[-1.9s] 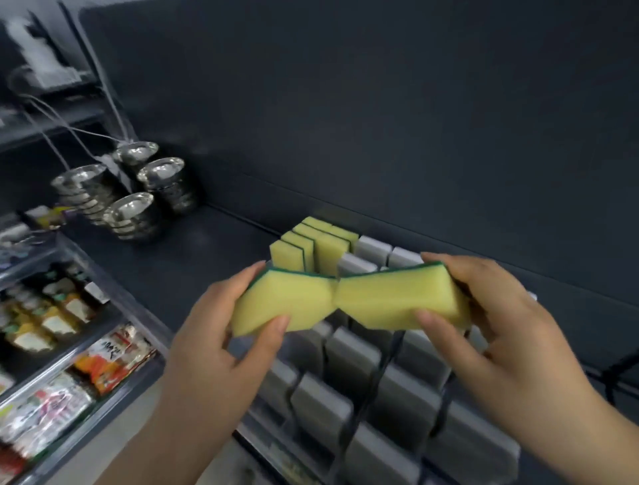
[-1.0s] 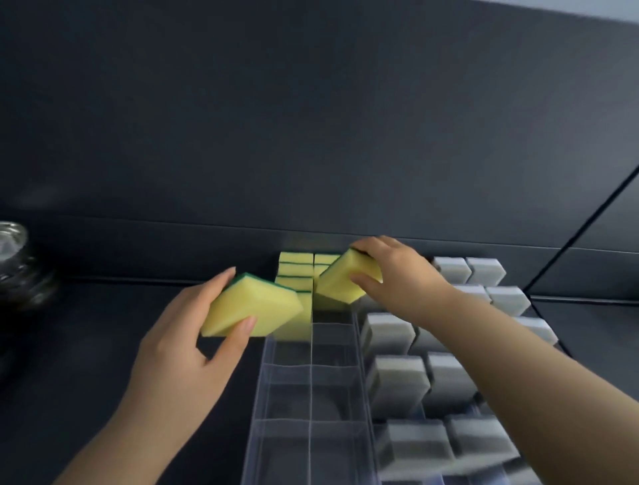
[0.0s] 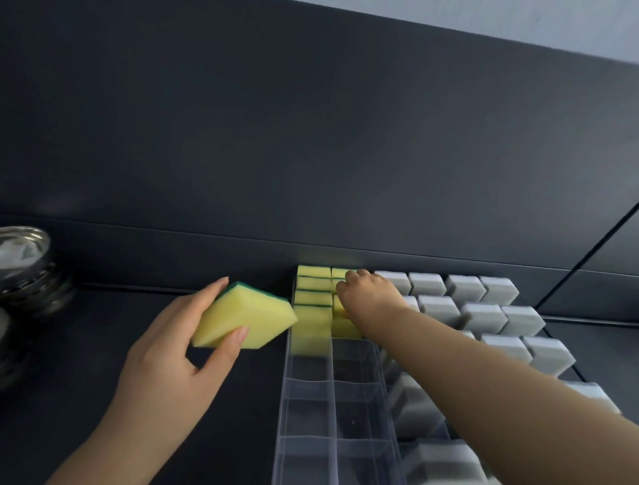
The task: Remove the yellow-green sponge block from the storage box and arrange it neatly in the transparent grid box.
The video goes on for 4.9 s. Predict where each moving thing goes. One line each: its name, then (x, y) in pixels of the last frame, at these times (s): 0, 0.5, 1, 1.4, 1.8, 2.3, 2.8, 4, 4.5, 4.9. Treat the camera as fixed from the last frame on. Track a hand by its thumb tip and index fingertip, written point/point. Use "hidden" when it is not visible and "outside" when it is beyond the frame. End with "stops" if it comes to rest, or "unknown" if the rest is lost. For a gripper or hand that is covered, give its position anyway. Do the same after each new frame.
yellow-green sponge: (342, 316) (354, 303) (354, 303) (354, 303) (354, 303) (354, 303) (354, 303) hidden hidden hidden
yellow-green sponge: (245, 318) (299, 296) (367, 309) (362, 314) (357, 315) (352, 337) (353, 328) hidden hidden hidden
left hand: (243, 337)/(236, 277) (301, 312)/(301, 263) (370, 299)/(374, 263) (362, 304)/(365, 269) (359, 307)/(351, 287) (339, 317)/(348, 308) (326, 286)/(337, 263) outside outside outside
right hand: (360, 300)/(347, 289) (354, 302)/(353, 261) (381, 306)/(377, 259) (372, 309)/(367, 284) (370, 309)/(368, 290) (374, 323)/(356, 314) (367, 294)/(363, 273) outside outside outside

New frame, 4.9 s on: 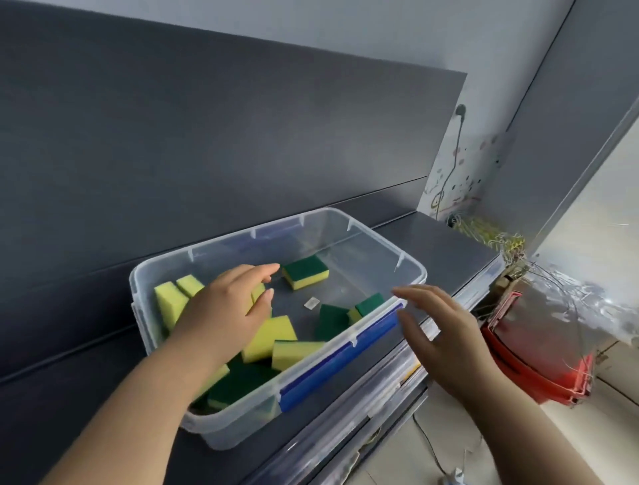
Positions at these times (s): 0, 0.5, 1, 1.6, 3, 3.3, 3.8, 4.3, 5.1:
yellow-green sponge: (306, 271) (306, 271) (312, 274) (351, 241) (358, 251) (341, 252) outside hidden hidden
yellow-green sponge: (238, 300) (238, 300) (238, 300) (247, 306) (341, 243) (321, 253) hidden hidden hidden
left hand: (269, 286)/(277, 262) (220, 288)/(223, 258) (265, 290)/(253, 266) (244, 285)/(264, 278) (332, 254)/(324, 223) (328, 265)/(299, 237) unknown
right hand: (396, 316)/(387, 290) (294, 259)/(278, 245) (297, 280)/(274, 260) (358, 249)/(342, 238) (358, 257)/(342, 228) (345, 260)/(334, 227) outside unknown

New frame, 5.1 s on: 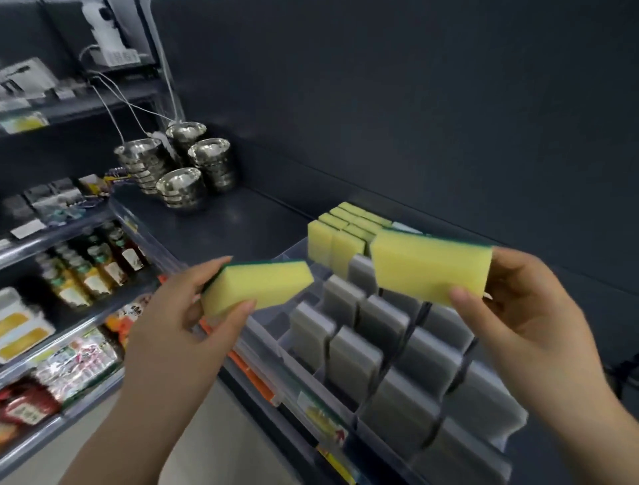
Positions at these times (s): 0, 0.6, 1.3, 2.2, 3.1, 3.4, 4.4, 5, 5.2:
yellow-green sponge: (431, 267) (330, 201) (305, 234) (318, 232) (318, 232) (318, 232) (318, 232) (318, 232) hidden
yellow-green sponge: (257, 285) (252, 194) (242, 189) (274, 221) (292, 236) (296, 239) (300, 256) (300, 256) hidden
left hand: (257, 307)/(235, 264) (242, 198)/(248, 168) (235, 196)/(242, 168) (269, 217)/(289, 192) (289, 231)/(307, 212) (292, 231)/(311, 214) (277, 214)/(295, 214) outside/(447, 479) outside
right hand: (455, 295)/(465, 257) (335, 202)/(352, 172) (306, 228)/(319, 211) (291, 229)/(311, 214) (296, 228)/(312, 216) (299, 230)/(316, 221) (301, 224)/(316, 215) outside unknown

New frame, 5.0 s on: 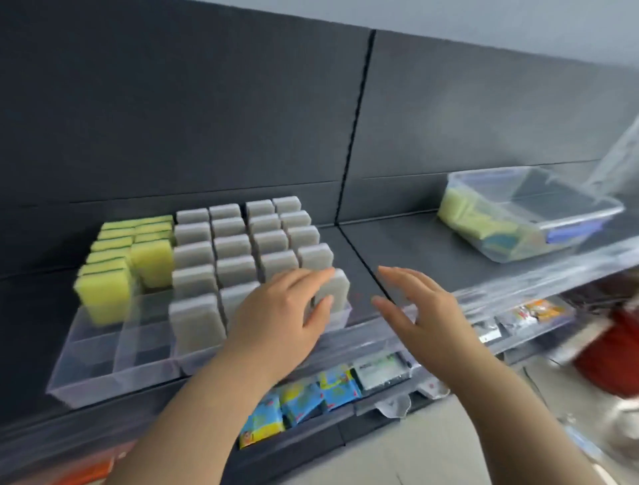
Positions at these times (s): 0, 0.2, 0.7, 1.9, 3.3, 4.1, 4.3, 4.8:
yellow-green sponge: hidden hidden (556, 205) (503, 197) (586, 168) (579, 165) (569, 175) (517, 276)
yellow-green sponge: hidden hidden hidden (509, 172) (504, 184) (541, 178) (531, 193) (520, 351)
left hand: (329, 296)/(333, 269) (456, 350)/(454, 319) (510, 306)/(506, 288) (521, 180)/(508, 174) (516, 178)/(494, 174) (544, 187)/(541, 166) (541, 204)/(531, 184) (544, 367)/(522, 354)
right hand: (375, 299)/(374, 266) (490, 365)/(487, 330) (565, 341)/(561, 314) (496, 196)/(480, 185) (574, 183)/(580, 164) (571, 188)/(581, 166) (563, 197)/(579, 170) (521, 289)/(531, 252)

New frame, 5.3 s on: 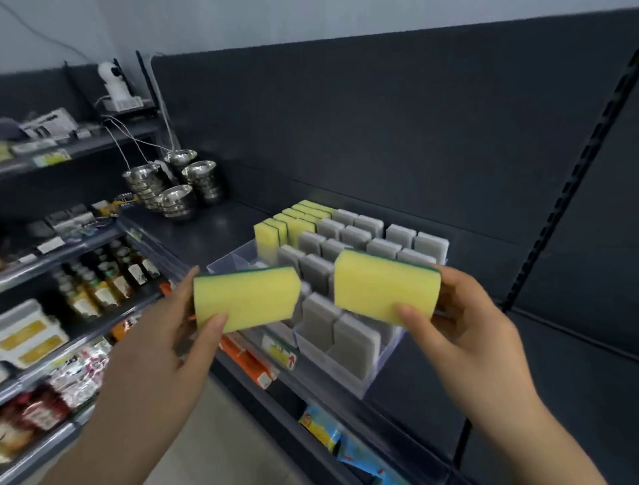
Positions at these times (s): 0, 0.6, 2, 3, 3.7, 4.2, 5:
yellow-green sponge: (386, 287) (349, 199) (256, 202) (268, 223) (244, 203) stops
yellow-green sponge: (247, 298) (266, 216) (230, 178) (214, 181) (233, 196) (269, 220) (279, 234)
left hand: (228, 320)/(213, 264) (257, 218)/(243, 196) (215, 178)/(228, 163) (198, 180)/(211, 166) (230, 199)/(242, 180) (272, 213)/(290, 195) (280, 229)/(295, 221)
right hand: (397, 314)/(413, 281) (367, 226)/(371, 201) (281, 213)/(291, 198) (295, 228)/(299, 220) (284, 205)/(289, 199) (285, 206)/(290, 203) (280, 244)/(281, 238)

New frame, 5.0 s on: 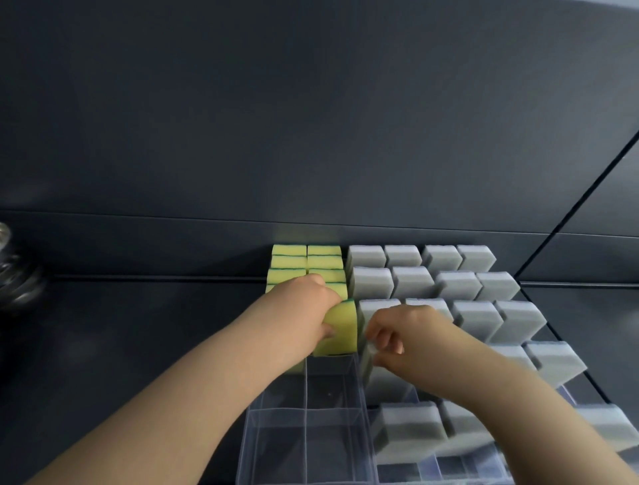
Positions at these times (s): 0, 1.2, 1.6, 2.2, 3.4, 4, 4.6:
yellow-green sponge: (336, 328) (330, 346) (329, 346) (329, 346) hidden hidden hidden
left hand: (342, 320)/(342, 293) (316, 351)/(317, 334) (287, 294)/(292, 276) (280, 295)/(286, 275) outside outside outside
right hand: (368, 348)/(357, 335) (333, 324)/(328, 311) (325, 291)/(308, 278) (332, 267)/(321, 236) outside outside outside

